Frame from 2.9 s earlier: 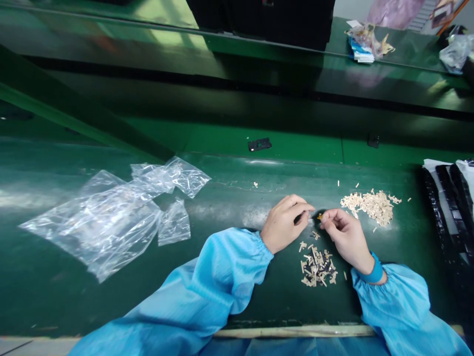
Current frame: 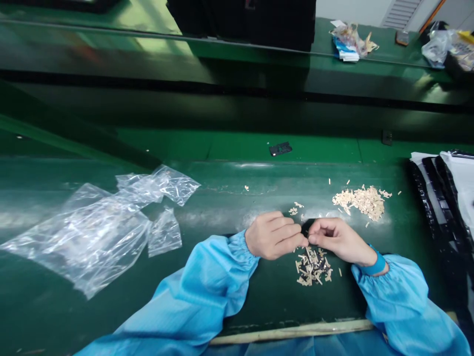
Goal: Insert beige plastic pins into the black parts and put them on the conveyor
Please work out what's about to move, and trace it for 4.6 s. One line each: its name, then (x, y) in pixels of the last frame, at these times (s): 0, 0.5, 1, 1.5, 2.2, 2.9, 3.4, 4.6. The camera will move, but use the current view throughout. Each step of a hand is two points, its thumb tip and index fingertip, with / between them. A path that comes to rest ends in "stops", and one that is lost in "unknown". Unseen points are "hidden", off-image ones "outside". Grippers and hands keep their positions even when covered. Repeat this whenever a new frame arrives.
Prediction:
black plastic plate: (280, 149) (280, 149) (280, 149) (280, 149) (309, 147) (308, 202) (301, 209) (299, 210)
small beige pin piece: (308, 238) (307, 235) (307, 242) (313, 229) (324, 209) (321, 214) (311, 223) (310, 225)
left hand: (307, 242)/(303, 240) (306, 243)/(304, 240) (307, 246)/(301, 241) (305, 230)/(298, 224) (299, 152)/(303, 152) (308, 201)/(300, 199) (306, 206)/(303, 205) (306, 207)/(302, 207)
right hand: (306, 238)/(311, 244) (308, 234)/(311, 235) (308, 246)/(312, 249) (314, 227)/(319, 232) (326, 209)/(328, 213) (321, 214)/(324, 217) (314, 228)/(317, 229) (313, 229)/(315, 229)

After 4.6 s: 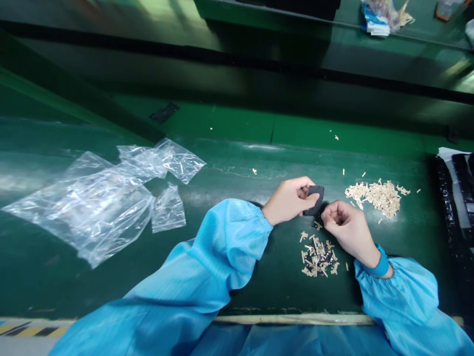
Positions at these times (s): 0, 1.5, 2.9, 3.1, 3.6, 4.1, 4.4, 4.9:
black plastic plate: (314, 200) (319, 200) (320, 199) (322, 200) (325, 200) (325, 196) stops
left hand: (317, 197)/(313, 196) (322, 196)/(314, 196) (324, 195)/(316, 195) (325, 196)/(316, 195) (324, 195)/(316, 196) (326, 196)/(317, 184) stops
right hand: (322, 220)/(325, 221) (324, 215)/(327, 218) (318, 214)/(326, 217) (322, 211)/(328, 218) (327, 212)/(332, 218) (340, 199)/(339, 209) (342, 203)/(341, 201) (340, 206)/(338, 210)

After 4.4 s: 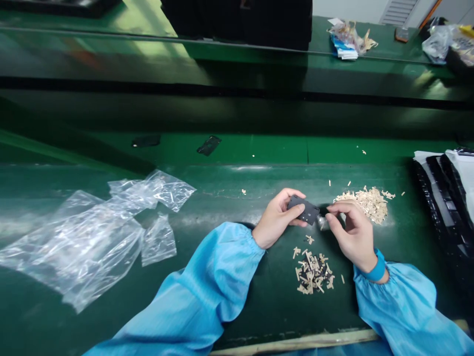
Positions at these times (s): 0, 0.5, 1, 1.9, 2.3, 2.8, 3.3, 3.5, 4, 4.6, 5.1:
black plastic plate: (304, 210) (305, 213) (305, 214) (306, 211) (307, 214) (306, 215) (306, 215) (306, 216) (306, 217) (333, 167) (342, 141)
left hand: (309, 208)/(303, 199) (310, 211)/(305, 202) (309, 211)/(304, 203) (310, 208)/(301, 203) (312, 211)/(300, 209) (314, 213)/(300, 209) (313, 212)/(301, 208) (313, 212)/(301, 208) (314, 215)/(303, 209) (294, 190)/(294, 186) (296, 192)/(297, 190)
right hand: (329, 214)/(328, 212) (328, 218)/(326, 222) (325, 221)/(324, 225) (320, 226)/(323, 209) (320, 225)/(323, 208) (316, 228)/(319, 213) (315, 227)/(315, 206) (317, 226)/(320, 208) (313, 230)/(311, 211) (335, 207)/(333, 194) (313, 239)/(308, 243)

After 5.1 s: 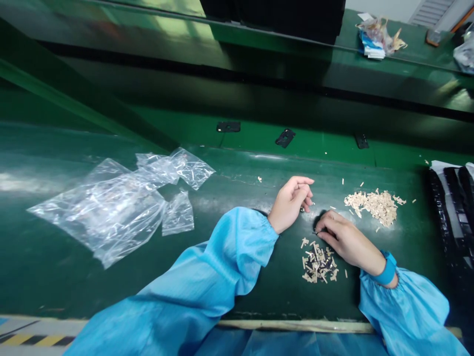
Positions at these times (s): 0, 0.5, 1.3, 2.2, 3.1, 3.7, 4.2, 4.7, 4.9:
small beige pin piece: (315, 232) (316, 231) (327, 227) (329, 217) stops
left hand: (311, 185)/(311, 184) (312, 188)/(314, 188) (323, 225)/(325, 223) (324, 218)/(324, 217) (323, 217)/(320, 217) (319, 216)/(324, 221) (314, 201)/(318, 207) (321, 207)/(327, 208) (321, 214)/(323, 216)
right hand: (321, 232)/(316, 236) (321, 232)/(315, 233) (325, 227)/(330, 229) (333, 214)/(334, 219) (325, 218)/(328, 222) stops

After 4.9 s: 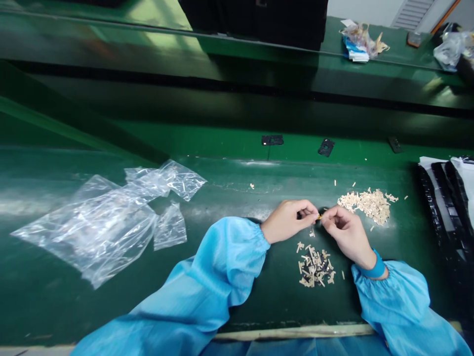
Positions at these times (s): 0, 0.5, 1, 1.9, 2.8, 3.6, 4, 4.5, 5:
black plastic plate: (273, 140) (273, 140) (273, 140) (273, 140) (306, 135) (314, 195) (313, 204) (315, 210) (314, 209)
small beige pin piece: (320, 217) (318, 213) (335, 211) (318, 233) (326, 212) (319, 218) (319, 220) (319, 219) (321, 214)
left hand: (315, 217)/(317, 218) (316, 215)/(316, 219) (313, 213)/(314, 216) (315, 238)/(314, 229) (298, 141)/(302, 142) (314, 198)/(308, 191) (316, 202)/(310, 202) (317, 208)/(312, 209) (317, 208)/(312, 209)
right hand: (320, 219)/(323, 224) (322, 221)/(317, 219) (339, 207)/(338, 218) (319, 239)/(323, 242) (327, 217)/(330, 224) (320, 223)/(322, 224) (320, 225)/(323, 225) (320, 228)/(323, 229) (320, 229)/(321, 230)

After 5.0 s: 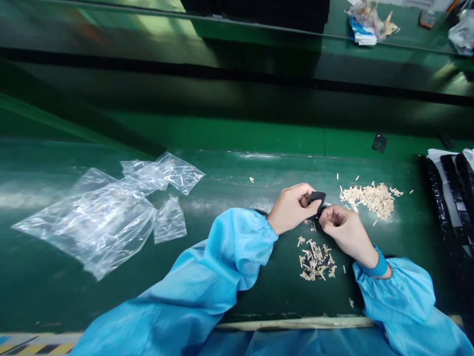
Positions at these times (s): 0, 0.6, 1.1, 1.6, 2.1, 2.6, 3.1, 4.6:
right hand: (321, 223)/(323, 225) (319, 220)/(323, 223) (320, 218)/(325, 222) (320, 220)/(325, 223) (320, 221)/(325, 225) (320, 224)/(325, 227) (320, 222)/(326, 226) (324, 212)/(329, 219)

